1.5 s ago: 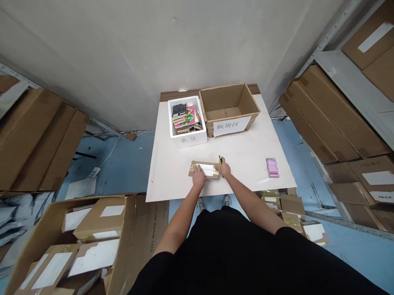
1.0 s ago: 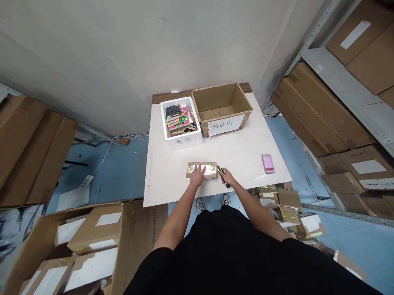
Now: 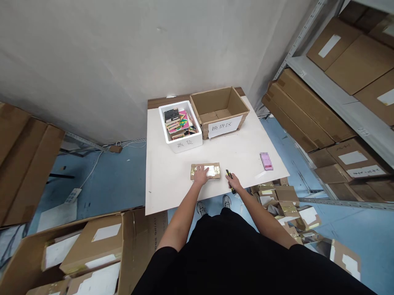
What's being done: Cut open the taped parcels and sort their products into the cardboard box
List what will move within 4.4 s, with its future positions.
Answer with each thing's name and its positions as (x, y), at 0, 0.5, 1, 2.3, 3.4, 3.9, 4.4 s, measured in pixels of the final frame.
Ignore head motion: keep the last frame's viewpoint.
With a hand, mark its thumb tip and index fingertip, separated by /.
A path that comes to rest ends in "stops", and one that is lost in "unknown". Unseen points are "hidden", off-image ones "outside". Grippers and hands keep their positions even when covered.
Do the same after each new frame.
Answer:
yellow and black utility knife: (230, 180) (219, 156) (229, 172) (229, 173) (225, 174) (228, 168) (213, 176)
left hand: (210, 175)/(207, 167) (204, 179)/(202, 174) (209, 182)/(216, 169) (210, 177)/(209, 171) (207, 172)/(203, 165) (208, 181)/(205, 174) (199, 178)/(199, 175)
right hand: (225, 175)/(228, 178) (212, 160)/(219, 157) (221, 175)/(227, 170) (223, 168)/(224, 171) (218, 171)/(223, 171) (223, 162)/(224, 165) (211, 168)/(210, 172)

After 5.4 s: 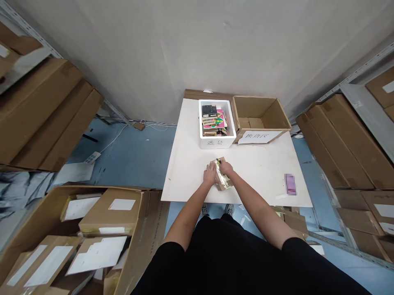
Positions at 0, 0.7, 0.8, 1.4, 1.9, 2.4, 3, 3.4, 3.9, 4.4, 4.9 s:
small taped cardboard parcel: (222, 174) (221, 171) (221, 172) (228, 174) (226, 174) (226, 174) (226, 176) (228, 176) stops
yellow and black utility knife: (220, 164) (227, 181) (230, 185) (244, 171) (247, 183) (247, 189) (239, 165) (240, 170) (247, 192) (247, 191) (256, 201)
left hand: (220, 184)/(217, 164) (221, 182)/(216, 164) (221, 182)/(216, 163) (231, 184)/(219, 174) (229, 180)/(223, 169) (229, 180)/(222, 169) (224, 183)/(218, 176) (222, 187)/(231, 178) (233, 189)/(232, 175) (235, 188)/(233, 174) (237, 187)/(233, 174)
right hand: (219, 166)/(220, 165) (221, 184)/(223, 181) (223, 186)/(225, 183) (238, 174)/(244, 173) (246, 176)/(247, 179) (245, 184)/(247, 186) (231, 168)/(238, 166) (238, 166)/(239, 167) (248, 186)/(246, 186) (244, 184)/(245, 187) (255, 193)/(255, 197)

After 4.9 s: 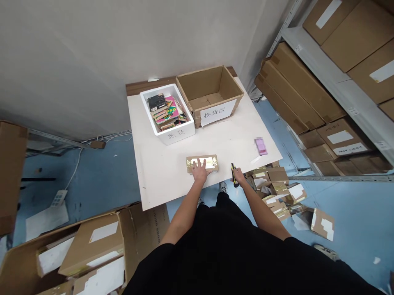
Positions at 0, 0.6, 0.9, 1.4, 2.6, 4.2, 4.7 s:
small taped cardboard parcel: (203, 164) (203, 164) (194, 165) (195, 164) (186, 168) (180, 167) (178, 168)
yellow and black utility knife: (235, 175) (231, 159) stops
white packing material: hidden hidden hidden hidden (188, 170) (177, 168) (177, 166)
left hand: (212, 170)/(205, 159) (203, 168)/(197, 157) (195, 169)/(185, 167) (191, 167)/(185, 167) (189, 182)/(189, 183) (182, 183)/(185, 183) (183, 184)/(185, 181)
right hand: (231, 169)/(232, 171) (212, 165)/(217, 157) (199, 156)/(207, 146) (199, 155)/(205, 148) (194, 163)/(198, 153) (185, 171)/(180, 168) (179, 177)/(176, 161)

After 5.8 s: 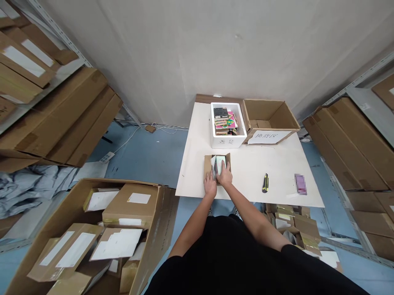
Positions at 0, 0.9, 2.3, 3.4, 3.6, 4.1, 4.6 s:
green and white product box: (220, 165) (240, 160) (255, 173) (258, 175) (270, 179) stops
white tumbler with silver lid: hidden hidden hidden (284, 157) (297, 152) (300, 143) (300, 144)
left hand: (214, 180)/(216, 174) (238, 163)/(235, 147) (256, 170)/(257, 167) (256, 183)/(255, 164) (273, 166)/(265, 142) (315, 142)/(290, 110) (319, 140)/(292, 109)
right hand: (218, 173)/(222, 160) (238, 170)/(247, 155) (260, 174)/(257, 166) (287, 155)/(293, 149) (300, 145)/(307, 140) (297, 157)/(301, 130) (297, 158)/(306, 132)

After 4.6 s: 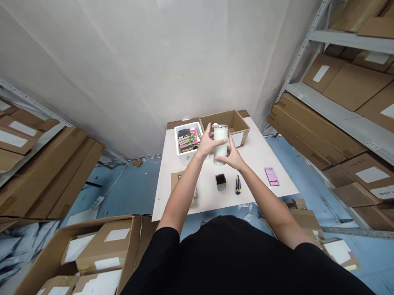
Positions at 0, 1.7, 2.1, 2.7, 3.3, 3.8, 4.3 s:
white tumbler with silver lid: (220, 145) (221, 168) (219, 175) hidden hidden hidden hidden
left hand: (225, 139)/(209, 121) (219, 163)/(218, 155) (219, 178)/(220, 168) (217, 179)/(218, 177) (218, 181)/(216, 168) (218, 186)/(220, 181) unknown
right hand: (216, 157)/(227, 134) (222, 179)/(223, 178) (224, 179)/(225, 183) (222, 184)/(222, 181) (223, 188)/(222, 182) (224, 185)/(225, 182) (223, 185)/(224, 178)

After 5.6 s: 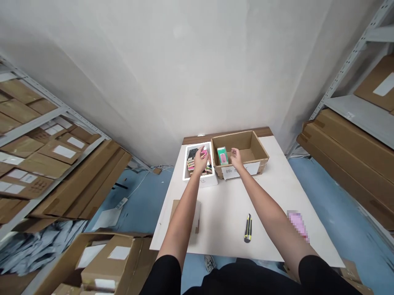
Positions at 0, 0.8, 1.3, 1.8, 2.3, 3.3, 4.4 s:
small taped cardboard parcel: (187, 217) (186, 220) (203, 219) (309, 263) outside hidden hidden
white packing material: hidden (187, 222) (203, 220) (310, 265) outside hidden hidden
left hand: (207, 155)/(204, 146) (183, 231)/(185, 218) (194, 240)/(198, 237) (284, 283)/(290, 280) outside outside/(136, 282) (102, 285)/(93, 279)
right hand: (229, 157)/(230, 149) (185, 224)/(185, 212) (208, 241)/(209, 237) outside outside outside/(154, 272) (96, 271)/(93, 262)

